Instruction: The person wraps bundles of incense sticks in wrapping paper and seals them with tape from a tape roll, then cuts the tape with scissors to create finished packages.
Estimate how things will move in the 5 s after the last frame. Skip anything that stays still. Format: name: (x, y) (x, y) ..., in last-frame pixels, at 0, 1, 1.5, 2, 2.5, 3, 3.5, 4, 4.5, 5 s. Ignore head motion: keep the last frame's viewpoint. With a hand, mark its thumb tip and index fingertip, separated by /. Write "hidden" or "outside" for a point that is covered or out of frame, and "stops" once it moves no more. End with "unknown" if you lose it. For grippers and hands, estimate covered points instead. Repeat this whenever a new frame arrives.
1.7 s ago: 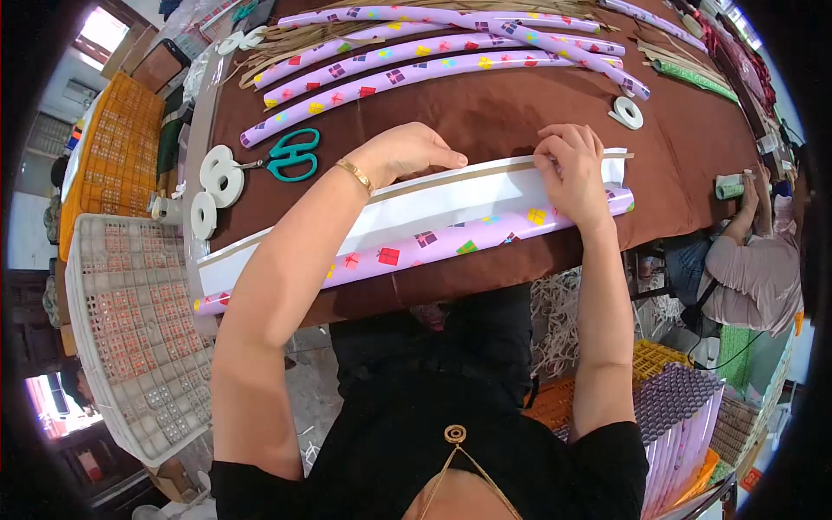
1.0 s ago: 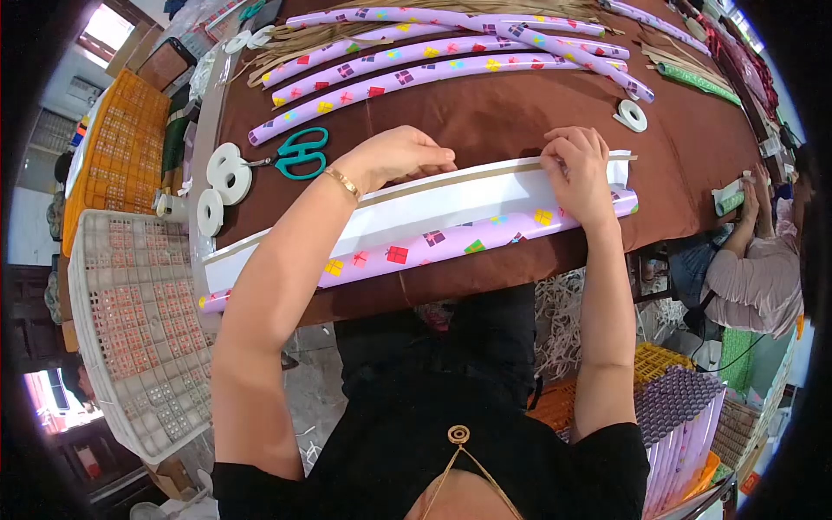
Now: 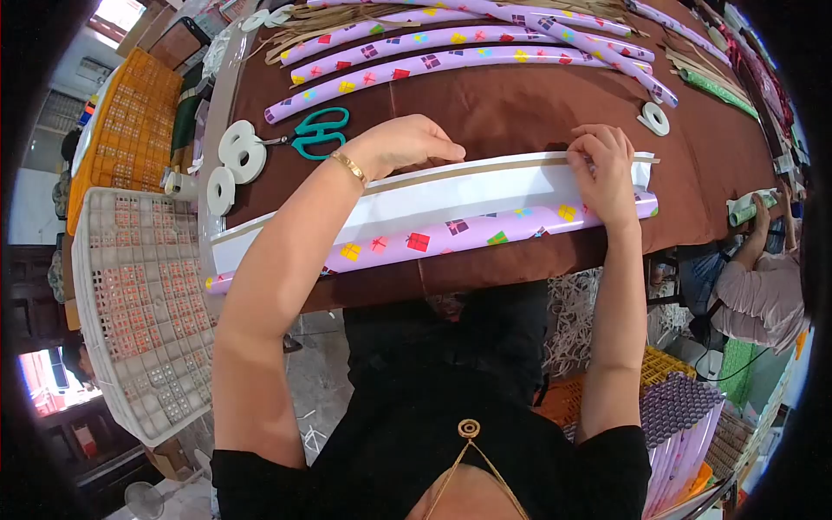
long thin brown paper strip: (450, 173) (438, 175) (436, 176) (439, 175) (436, 177) (432, 177) (435, 175) (453, 172) stops
left hand: (463, 154)/(455, 171) (448, 159)/(441, 171) (406, 153)/(405, 174) (433, 164)/(428, 177) (394, 180)/(397, 181) (399, 173)/(397, 181) (335, 193)/(343, 193) (517, 139)/(512, 157) (551, 151)/(541, 163) (555, 146)/(549, 157)

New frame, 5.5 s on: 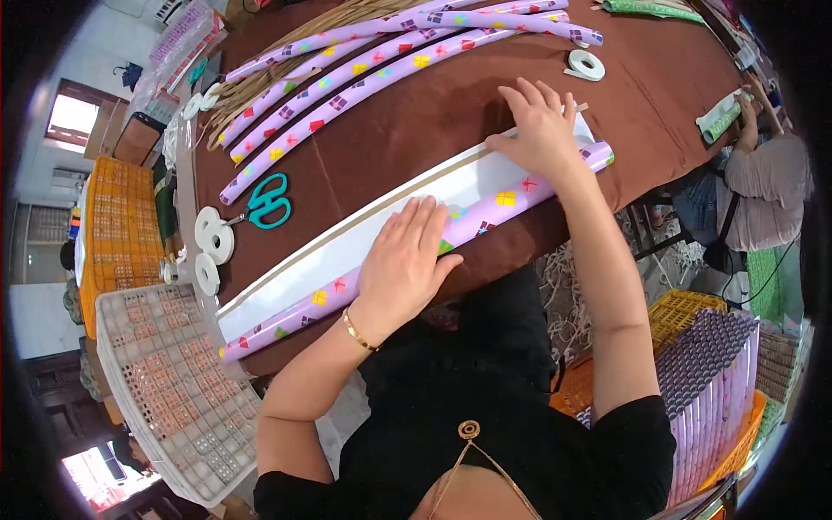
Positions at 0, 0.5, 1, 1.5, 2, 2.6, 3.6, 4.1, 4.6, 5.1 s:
purple gift-print wrapping paper roll with loose white flap: (367, 263) (367, 261) (372, 263) (373, 267) (407, 254) (340, 283) (376, 261) (390, 259) stops
long thin brown paper strip: (346, 226) (347, 227) (357, 222) (353, 224) (395, 201) hidden (356, 221) (369, 212) stops
left hand: (454, 260)/(443, 209) (449, 255)/(442, 210) (449, 255)/(442, 209) (450, 261)/(435, 217) (394, 291)/(345, 242) (295, 322)/(248, 294) (230, 329)/(209, 322) (301, 332)/(285, 303) (302, 338)/(291, 310) (343, 241)/(333, 219)
right hand: (499, 137)/(506, 86) (452, 213)/(446, 173) (537, 168)/(540, 130) (571, 149)/(561, 115) (553, 162)/(547, 129) unknown

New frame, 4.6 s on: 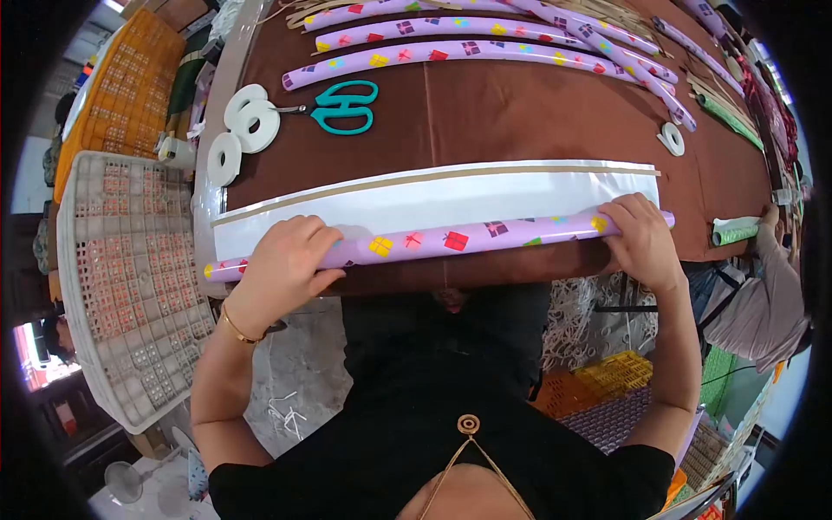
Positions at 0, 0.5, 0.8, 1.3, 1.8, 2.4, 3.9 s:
left hand: (334, 272)/(337, 235) (437, 182)/(435, 155) (437, 180)/(434, 161) (475, 142)/(466, 157) (478, 165)/(468, 176) (465, 158)/(458, 168) (404, 172)/(403, 179)
right hand: (613, 239)/(607, 209) (538, 170)/(534, 139) (525, 172)/(517, 149) (527, 166)/(526, 160) stops

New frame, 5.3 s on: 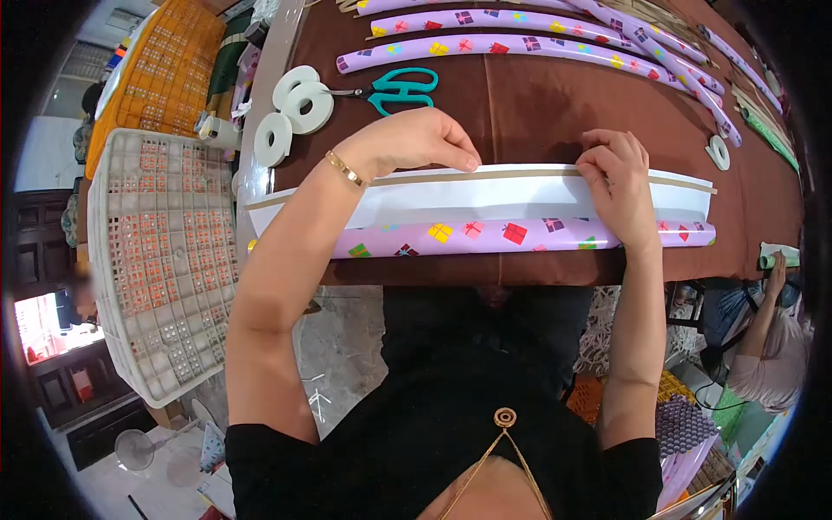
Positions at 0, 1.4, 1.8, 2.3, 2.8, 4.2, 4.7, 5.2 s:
purple gift-print wrapping paper roll with loose white flap: (536, 226) (542, 222) (548, 223) (546, 224) (546, 229) (547, 232) (545, 225) (557, 218)
long thin brown paper strip: (533, 173) (528, 170) (536, 172) (534, 171) (534, 171) (543, 178) (536, 168) (549, 165)
left hand: (475, 167)/(471, 171) (453, 257)/(464, 209) (452, 250)/(463, 206) (450, 249)/(458, 206) (451, 257)/(460, 220) (432, 240)/(438, 224) (448, 240)/(445, 228) (454, 238)/(452, 226)
right hand: (588, 165)/(591, 164) (585, 166)/(599, 132) (626, 175)/(638, 145) (665, 223)/(679, 187) (655, 252)/(662, 218) (668, 243)/(672, 225) (663, 225)/(662, 216) (677, 221)/(676, 209)

